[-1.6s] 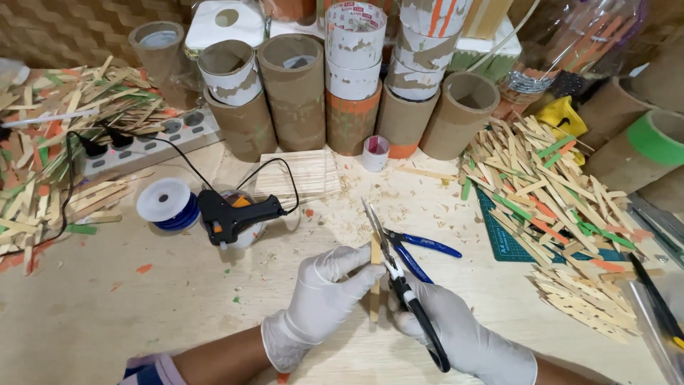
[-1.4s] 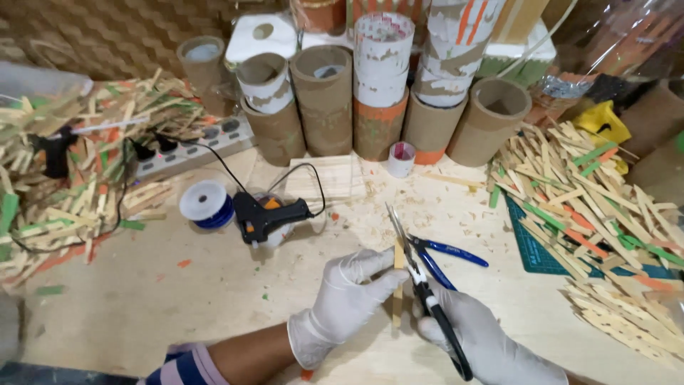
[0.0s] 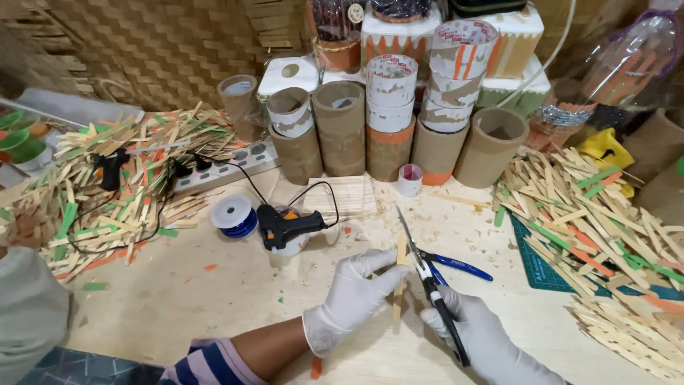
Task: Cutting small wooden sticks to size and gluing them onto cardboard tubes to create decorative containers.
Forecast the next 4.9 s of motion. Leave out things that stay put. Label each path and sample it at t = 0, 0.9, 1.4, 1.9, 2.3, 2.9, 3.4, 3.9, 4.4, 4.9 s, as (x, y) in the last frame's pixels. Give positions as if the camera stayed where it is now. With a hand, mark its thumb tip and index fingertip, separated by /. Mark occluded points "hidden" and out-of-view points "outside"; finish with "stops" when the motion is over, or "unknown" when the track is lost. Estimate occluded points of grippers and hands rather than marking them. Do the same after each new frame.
black and white scissors: (427, 281) (445, 285) (431, 296) (431, 292) (428, 289) (477, 293) (463, 275) (491, 267) (458, 278) (441, 293)
flat wooden craft stick: (400, 277) (385, 257) (403, 289) (404, 292) (402, 290) (387, 272) (415, 280) (430, 259) (403, 275) (405, 281)
left hand: (406, 270)/(409, 258) (388, 248)/(393, 241) (406, 275)/(406, 265) (406, 277)/(406, 267) (405, 274)/(406, 264) (389, 247)/(388, 239) (403, 300)/(411, 295) (405, 265)/(402, 258) (403, 259)/(410, 257) (415, 277)/(401, 286)
right hand: (423, 307)/(431, 313) (439, 306)/(430, 294) (427, 338)/(424, 328) (424, 329)/(431, 331) (423, 322)/(425, 318) (463, 326)/(445, 306) (434, 295)/(447, 284) (451, 282)/(464, 276) (433, 300)/(444, 294) (436, 333)/(444, 326)

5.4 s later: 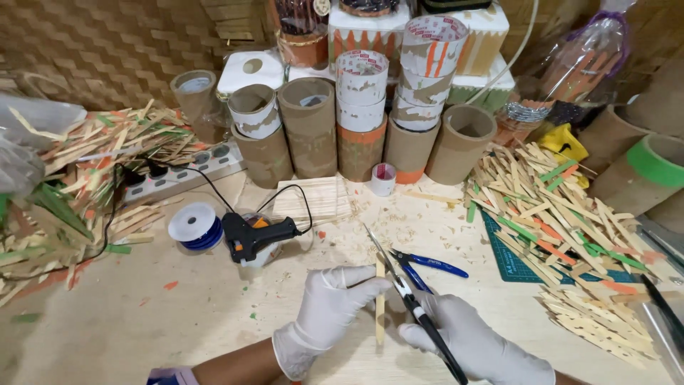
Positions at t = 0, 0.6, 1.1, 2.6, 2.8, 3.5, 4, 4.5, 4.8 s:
black and white scissors: (407, 295) (409, 298) (407, 287) (402, 298) (403, 299) (403, 299) (406, 297) (426, 278) (438, 254)
flat wooden craft stick: (381, 301) (383, 303) (371, 285) (376, 302) (378, 302) (379, 304) (384, 308) (376, 289) (368, 254)
left hand: (389, 285)/(380, 295) (392, 288)/(363, 304) (376, 270)/(379, 266) (385, 283)/(386, 278) (385, 282)/(381, 292) (385, 284)/(387, 279) (389, 287)/(386, 300) (380, 270)/(378, 256) (371, 264)/(373, 254)
right hand: (403, 331)/(412, 325) (410, 337)/(420, 332) (396, 317)/(414, 320) (396, 335)/(406, 327) (394, 332)/(403, 321) (397, 331)/(402, 324) (405, 336)/(412, 332) (409, 303)/(424, 318) (416, 283)/(421, 288)

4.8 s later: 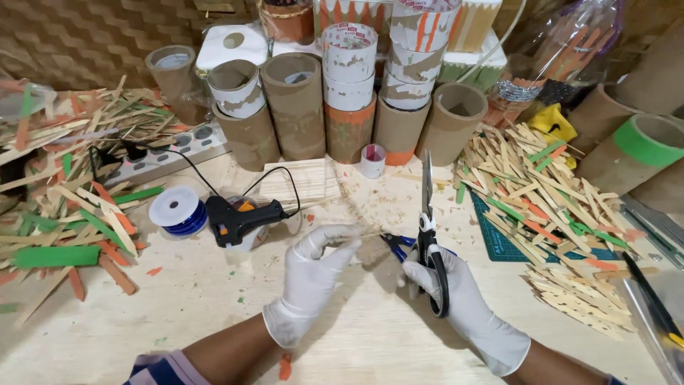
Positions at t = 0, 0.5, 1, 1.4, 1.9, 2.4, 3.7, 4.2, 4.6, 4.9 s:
black and white scissors: (426, 235) (454, 225) (469, 220) (424, 244) (395, 270) (397, 266) (394, 274) stops
flat wooden craft stick: (356, 236) (406, 269) (416, 252) (371, 198) (371, 202) (378, 202) (396, 222) (374, 201) stops
left hand: (359, 246)/(361, 236) (383, 286)/(396, 278) (392, 285)/(392, 276) (361, 242)/(363, 235) (365, 251)/(366, 244) (354, 239)/(366, 245) (358, 238)/(363, 245) (367, 247)/(371, 244) (368, 251)/(369, 248) (368, 252)/(369, 254)
right hand: (405, 265)/(409, 269) (412, 264)/(420, 270) (420, 249)/(431, 244) (411, 271)/(413, 272) (396, 311)/(401, 305) (394, 306)/(404, 299) (390, 312)/(399, 305) (391, 310)/(396, 302) (388, 312)/(396, 305) (387, 315)/(395, 310)

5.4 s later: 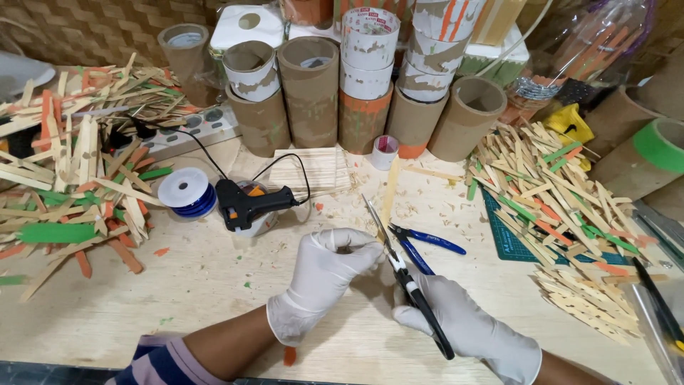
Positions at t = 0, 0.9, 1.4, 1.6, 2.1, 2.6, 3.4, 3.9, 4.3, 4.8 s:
black and white scissors: (402, 273) (405, 274) (429, 246) (432, 242) (429, 245) (427, 246) (445, 255) (443, 258) (449, 243) (423, 272)
flat wooden craft stick: (388, 201) (386, 198) (259, 112) (282, 116) (335, 161) (334, 162) (399, 233) (406, 242) (398, 229) (379, 188)
left hand: (381, 248)/(382, 252) (383, 246)/(381, 252) (289, 156)/(291, 161) (299, 159)/(298, 154) (344, 201)/(342, 195) (347, 203)/(343, 196) (400, 274)/(396, 271) (401, 278)/(401, 278) (396, 270)/(395, 264) (371, 239)/(371, 227)
right hand: (395, 315)/(406, 310) (400, 308)/(411, 309) (420, 272)/(422, 281) (426, 282)/(429, 279) (413, 269)/(417, 261) (412, 269)/(415, 263) (406, 271)/(418, 270) (409, 271)/(426, 268) (416, 262)/(423, 262) (411, 306)/(418, 311)

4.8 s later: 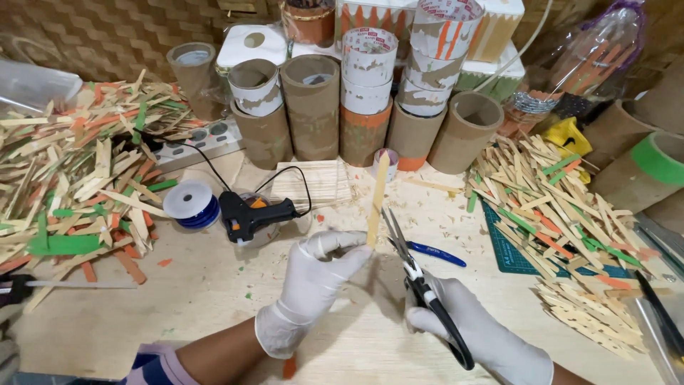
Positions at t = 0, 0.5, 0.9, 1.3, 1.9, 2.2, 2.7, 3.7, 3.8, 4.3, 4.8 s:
black and white scissors: (421, 284) (404, 285) (405, 283) (405, 285) (405, 286) (409, 284) (419, 274) (404, 288) stops
flat wooden craft stick: (377, 201) (385, 216) (388, 218) (386, 220) (385, 220) (376, 206) (394, 231) (379, 250) stops
left hand: (369, 252)/(369, 240) (379, 265)/(379, 256) (381, 266)/(379, 257) (382, 269)/(380, 258) (381, 267)/(381, 256) (370, 257)/(366, 248) (373, 250)/(377, 241) (380, 260)/(377, 258) stops
right hand: (409, 319)/(416, 324) (400, 325)/(413, 325) (401, 323)/(412, 320) (394, 317)/(419, 320) (393, 316)/(409, 316) (400, 319)/(412, 309) (404, 302)/(414, 297) (394, 320)/(407, 315) (393, 320)/(404, 314) (391, 316)/(402, 308) (391, 315)/(402, 309)

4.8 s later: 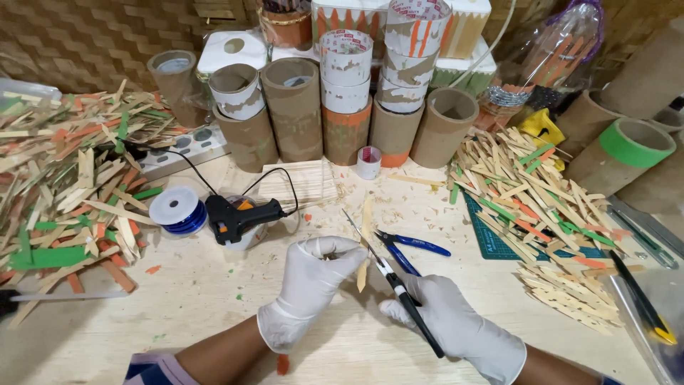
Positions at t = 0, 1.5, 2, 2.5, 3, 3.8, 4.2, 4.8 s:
black and white scissors: (392, 280) (397, 277) (393, 278) (392, 265) (613, 217) (533, 257) (532, 249) (528, 238)
flat wooden craft stick: (366, 243) (366, 245) (366, 243) (362, 233) (338, 214) (341, 214) stops
left hand: (364, 252)/(367, 255) (367, 253)/(370, 253) (365, 253)/(368, 251) (359, 240)/(363, 243) (339, 219)/(336, 212) (341, 223)/(340, 218) stops
right hand: (381, 307)/(392, 300) (386, 306)/(395, 301) (384, 304)/(403, 305) (388, 296)/(396, 285) (557, 221)/(523, 213) (425, 222)/(404, 193) (415, 219)/(399, 191) (470, 215)/(475, 212)

